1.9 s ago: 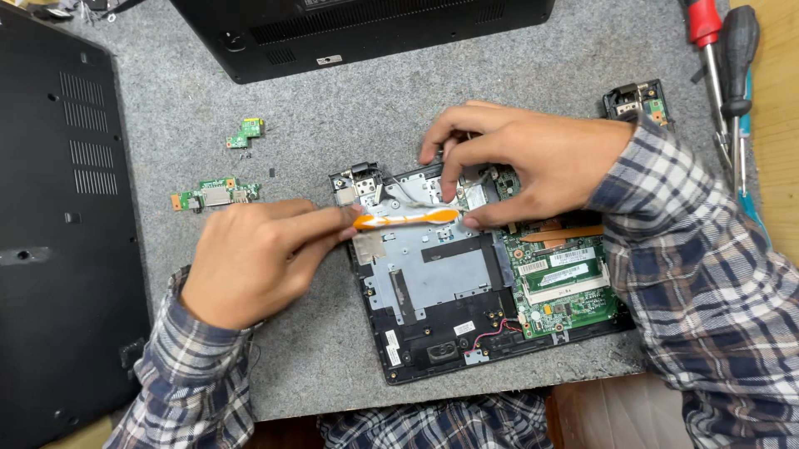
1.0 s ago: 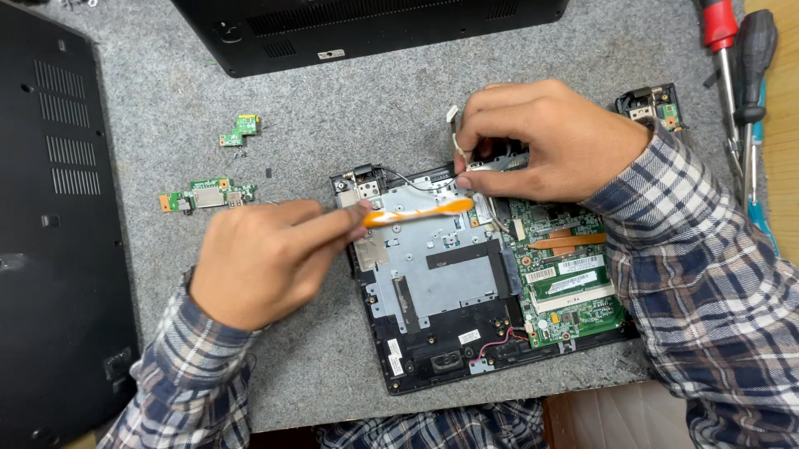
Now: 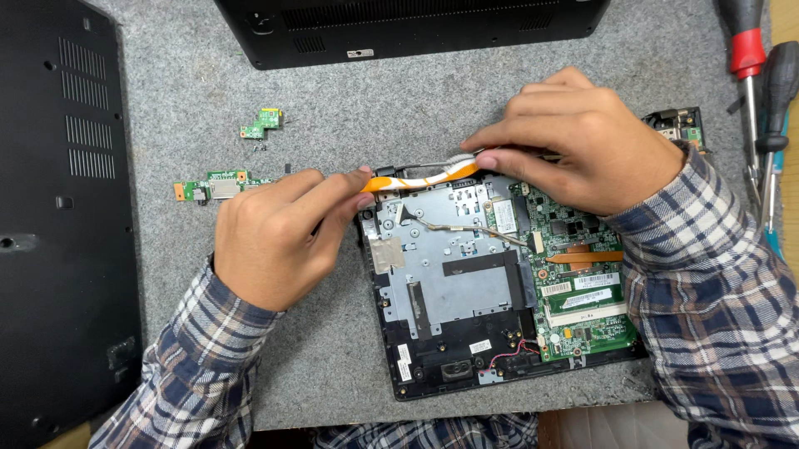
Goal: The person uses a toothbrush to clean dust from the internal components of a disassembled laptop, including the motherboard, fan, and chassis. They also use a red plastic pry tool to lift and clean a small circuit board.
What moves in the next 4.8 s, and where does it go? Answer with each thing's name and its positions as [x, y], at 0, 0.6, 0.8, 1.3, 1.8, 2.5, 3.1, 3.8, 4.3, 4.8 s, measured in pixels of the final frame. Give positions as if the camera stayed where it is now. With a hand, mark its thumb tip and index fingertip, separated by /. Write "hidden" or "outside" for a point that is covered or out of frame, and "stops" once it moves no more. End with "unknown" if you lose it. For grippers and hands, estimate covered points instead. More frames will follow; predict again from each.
orange and white toothbrush: [390, 183] [396, 209] [364, 210] [387, 205] [373, 216] [379, 203] [352, 217] [309, 239] [312, 250] [325, 265]
thin black and gray antenna wires: [454, 160] [454, 174] [452, 179] [461, 172] [458, 172] [461, 160] [464, 157] [463, 157] [459, 161] [466, 167]
left hand: [362, 192]/[364, 172] [348, 228]/[359, 218] [331, 224]/[343, 218] [344, 219]/[363, 209] [328, 229]/[350, 220] [334, 225]/[348, 220] [323, 235]/[332, 229] [285, 262]/[279, 260] [277, 291]/[299, 266] [295, 299]/[309, 272]
right hand: [483, 162]/[468, 144] [485, 199]/[462, 159] [487, 204]/[467, 174] [481, 169]/[472, 155] [476, 170]/[461, 157] [478, 162]/[476, 156] [478, 160]/[476, 154] [479, 159]/[476, 156] [476, 162]/[476, 158] [478, 167]/[478, 161]

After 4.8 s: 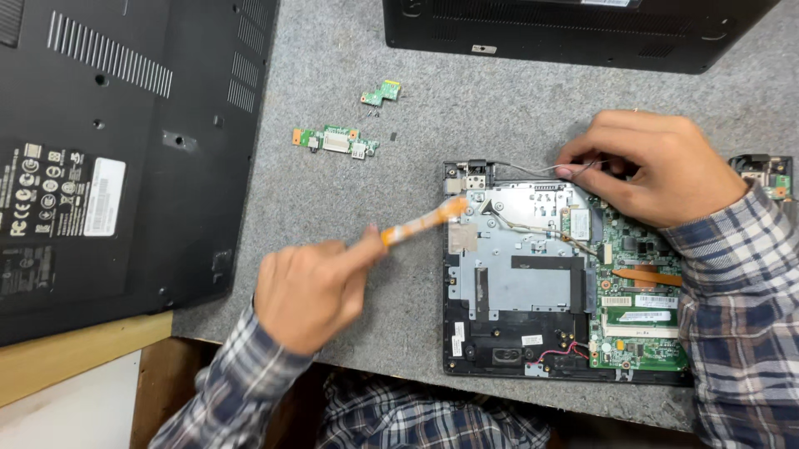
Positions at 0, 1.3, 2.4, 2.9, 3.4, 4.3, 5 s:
orange and white toothbrush: [397, 233] [392, 266] [409, 181] [569, 149] [563, 141] [461, 31] [425, 5]
short cable with white connectors: [537, 229] [537, 229] [537, 229] [537, 229] [537, 229] [592, 182] [600, 177]
thin black and gray antenna wires: [549, 170] [546, 157] [544, 161] [565, 145] [552, 118] [472, 78] [448, 70]
left hand: [365, 257]/[381, 236] [355, 281]/[370, 271] [387, 197]/[384, 191] [555, 161]/[544, 157] [543, 160]/[533, 159] [456, 71]/[473, 83] [419, 24]/[443, 40]
right hand: [561, 172]/[562, 166] [566, 166]/[568, 159] [563, 166]/[572, 161] [583, 131]/[597, 120] unknown

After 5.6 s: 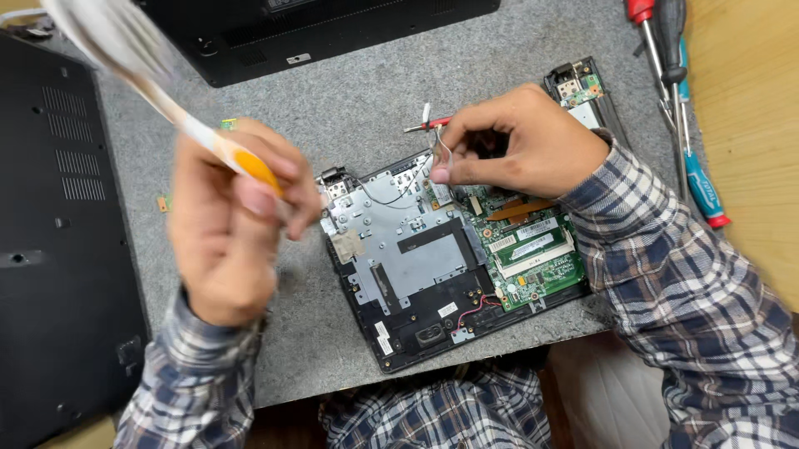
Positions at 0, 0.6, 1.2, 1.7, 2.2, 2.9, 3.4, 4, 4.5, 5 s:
orange and white toothbrush: [200, 132] [452, 250] [453, 282] [70, 306] [72, 330] [134, 223] [362, 191] [328, 154] [299, 125] [287, 118]
short cable with white connectors: [447, 152] [436, 166] [444, 219] [245, 260] [199, 242] [260, 187] [212, 231] stops
thin black and gray antenna wires: [397, 197] [397, 197] [397, 197] [397, 197] [397, 197] [397, 197] [397, 197] [397, 197] [355, 137] [324, 108]
left hand: [277, 186]/[280, 163] [448, 214]/[446, 216] [442, 235]/[451, 223] [141, 282]/[167, 275] [131, 319]/[135, 317] [212, 236]/[206, 237] [384, 205]/[371, 168] [337, 172]/[335, 166] [328, 161]/[335, 163] [330, 170]/[320, 175]
right hand: [433, 178]/[442, 170] [466, 193]/[437, 171] [478, 198]/[447, 181] [484, 196]/[450, 180] [489, 187]/[457, 172] [492, 191]/[459, 169] [469, 157]/[459, 141] [420, 176]/[411, 122] [332, 122]/[347, 116] [298, 83]/[319, 85]

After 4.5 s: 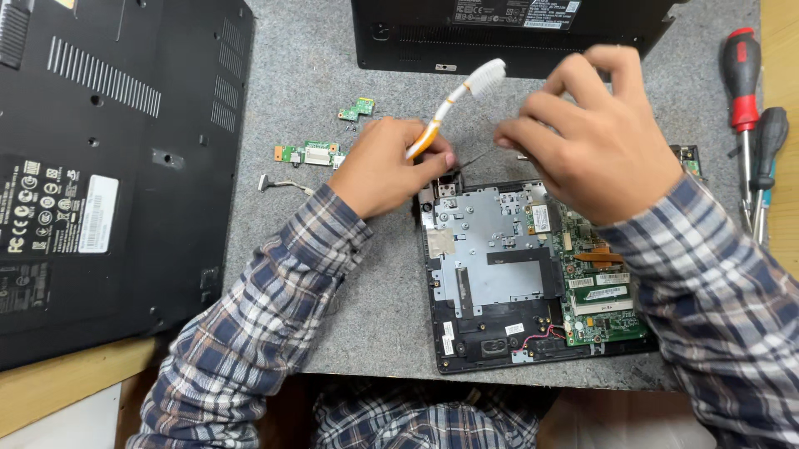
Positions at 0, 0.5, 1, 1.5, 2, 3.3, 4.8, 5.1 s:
orange and white toothbrush: [437, 122] [431, 114] [437, 122] [449, 135] [447, 143] [438, 126] [461, 162] [449, 154]
thin black and gray antenna wires: [492, 148] [465, 116] [470, 122] [473, 133] [481, 137] [504, 150] [502, 216] [508, 206]
left hand: [451, 161]/[453, 165] [451, 170]/[439, 171] [444, 154]/[440, 161] [453, 163]/[438, 162] [449, 170]/[428, 168] [446, 161]/[444, 163] [439, 177]/[448, 170] [450, 187]/[444, 171]
right hand: [492, 129]/[506, 128] [465, 87]/[479, 94] [472, 100]/[488, 99] [491, 101]/[482, 105] [514, 122]/[538, 129] [536, 142]/[519, 156] [558, 216]/[539, 241] [563, 204]/[546, 234]

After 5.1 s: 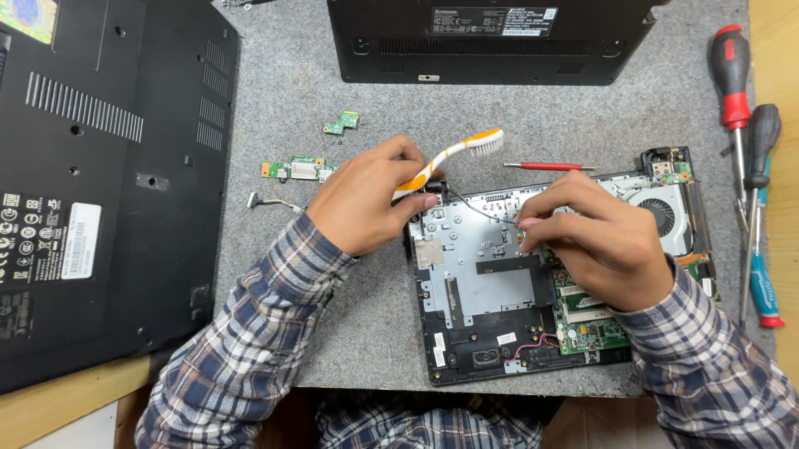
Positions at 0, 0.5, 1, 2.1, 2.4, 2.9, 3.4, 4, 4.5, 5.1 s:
orange and white toothbrush: [432, 166] [437, 154] [437, 170] [429, 168] [427, 156] [423, 155] [433, 172] [427, 155] [427, 161] [396, 122]
thin black and gray antenna wires: [492, 217] [501, 210] [498, 203] [492, 229] [490, 220] [487, 220] [487, 220] [488, 222] [491, 221] [505, 193]
left hand: [435, 199]/[429, 183] [436, 184]/[436, 179] [432, 188]/[412, 188] [427, 188]/[416, 183] [425, 176]/[410, 175] [424, 176]/[414, 178] [425, 190]/[415, 189] [426, 191]/[429, 190] [424, 194]/[431, 184] [406, 138]/[407, 142]
right hand: [543, 215]/[528, 245] [547, 207]/[528, 222] [541, 205]/[533, 212] [538, 241]/[530, 230] [546, 234]/[534, 225] [542, 232]/[531, 224] [545, 234]/[530, 226] [540, 233]/[529, 227] [543, 233]/[534, 223] [563, 178]/[563, 177]

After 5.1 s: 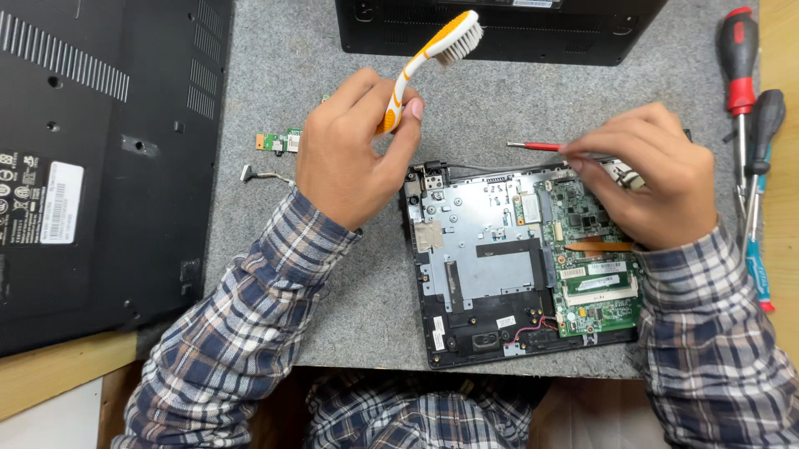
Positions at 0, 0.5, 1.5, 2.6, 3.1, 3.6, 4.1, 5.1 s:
orange and white toothbrush: [401, 87] [420, 102] [484, 306] [485, 275] [307, 236] [346, 291] [465, 216] [454, 219]
left hand: [411, 105]/[412, 110] [426, 119]/[417, 134] [477, 285]/[503, 284] [476, 274]/[494, 246] [318, 266]/[319, 229] [354, 314]/[346, 280] [431, 235]/[449, 220] [415, 250]/[446, 220]
right hand: [569, 155]/[569, 154] [649, 139]/[637, 89] [649, 158]/[649, 134] [662, 120]/[657, 118] [654, 123]/[643, 118] [658, 126]/[651, 123] [568, 209]/[540, 176] [566, 207]/[538, 177]

